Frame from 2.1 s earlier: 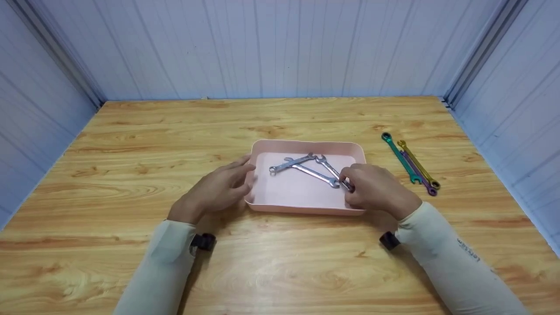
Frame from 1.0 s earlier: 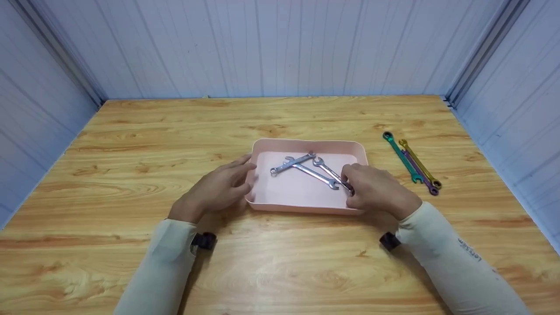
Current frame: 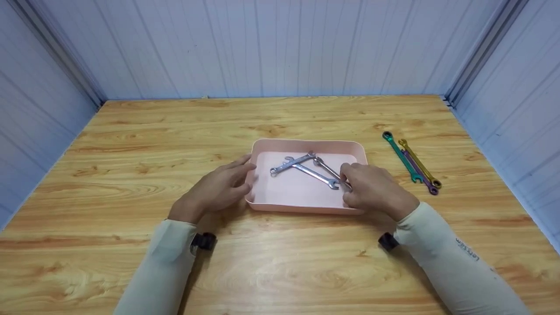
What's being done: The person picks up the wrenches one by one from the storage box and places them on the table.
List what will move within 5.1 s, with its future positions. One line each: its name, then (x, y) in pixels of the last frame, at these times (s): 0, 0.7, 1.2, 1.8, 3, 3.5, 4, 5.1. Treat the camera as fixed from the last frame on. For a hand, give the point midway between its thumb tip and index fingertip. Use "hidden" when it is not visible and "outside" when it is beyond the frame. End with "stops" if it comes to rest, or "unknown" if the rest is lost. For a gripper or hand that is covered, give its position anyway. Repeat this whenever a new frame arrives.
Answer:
right hand: (343, 189) (342, 178) stops

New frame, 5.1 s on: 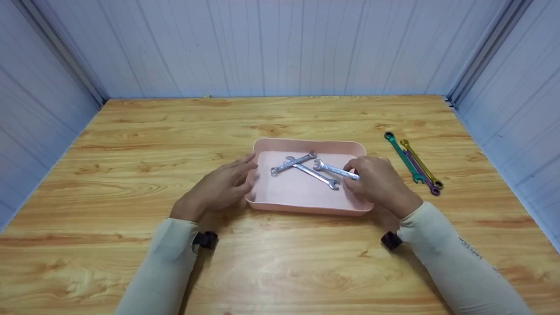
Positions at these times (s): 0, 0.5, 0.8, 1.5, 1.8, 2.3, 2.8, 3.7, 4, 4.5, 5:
large silver open-ended wrench: (340, 172) (341, 173) (340, 171) (340, 167) (339, 164) (338, 161) (339, 157) (341, 154) (346, 151) (354, 145) (362, 142)
right hand: (341, 176) (341, 176) (340, 174) (339, 170) (338, 168) (339, 167) (337, 163) (350, 156) (354, 151) (362, 142) (368, 141)

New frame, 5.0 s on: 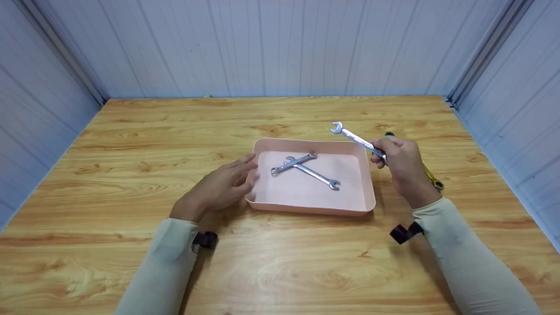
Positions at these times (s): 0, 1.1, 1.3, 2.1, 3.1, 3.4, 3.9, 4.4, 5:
large silver open-ended wrench: (362, 143) (385, 139) (390, 140) (401, 147) (398, 154) (398, 158) (398, 161) stops
right hand: (369, 141) (389, 137) (393, 136) (401, 141) (395, 154) (394, 160) (397, 169) (397, 173) (398, 174)

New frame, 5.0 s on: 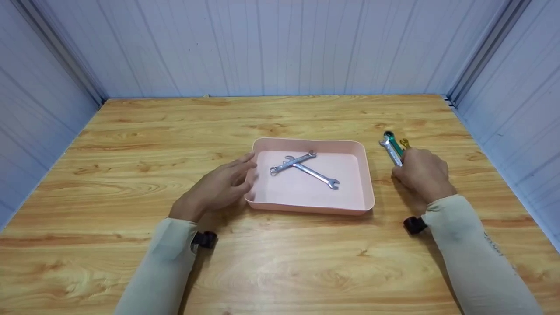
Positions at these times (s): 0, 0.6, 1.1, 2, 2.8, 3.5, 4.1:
right hand: (398, 173) (400, 172) (401, 172) (401, 171) (381, 161) (354, 159) (332, 155)

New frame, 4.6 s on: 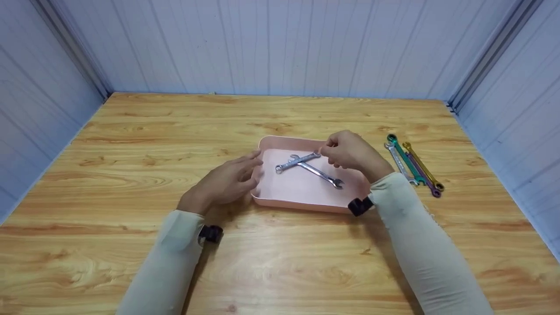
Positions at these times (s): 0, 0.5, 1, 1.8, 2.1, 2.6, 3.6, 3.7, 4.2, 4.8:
small silver combination wrench: (298, 161) (298, 161) (299, 161) (299, 162) (299, 162) (300, 163) (306, 162) (306, 162) (306, 158) (314, 155)
right hand: (319, 152) (302, 156) (296, 157) (301, 162) (304, 164) (305, 164) (310, 166) (309, 166) (311, 164) (318, 158)

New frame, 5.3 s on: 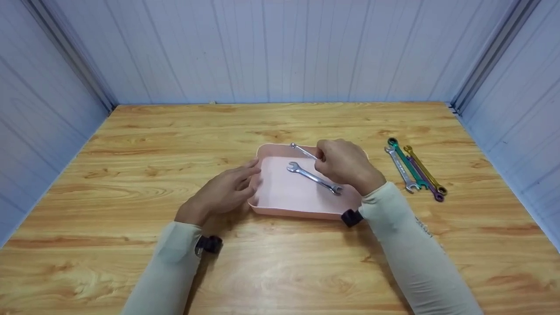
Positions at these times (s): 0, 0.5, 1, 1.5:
small silver combination wrench: (313, 157) (317, 152) (327, 148) (343, 150)
right hand: (314, 162) (318, 157) (328, 151) (341, 145)

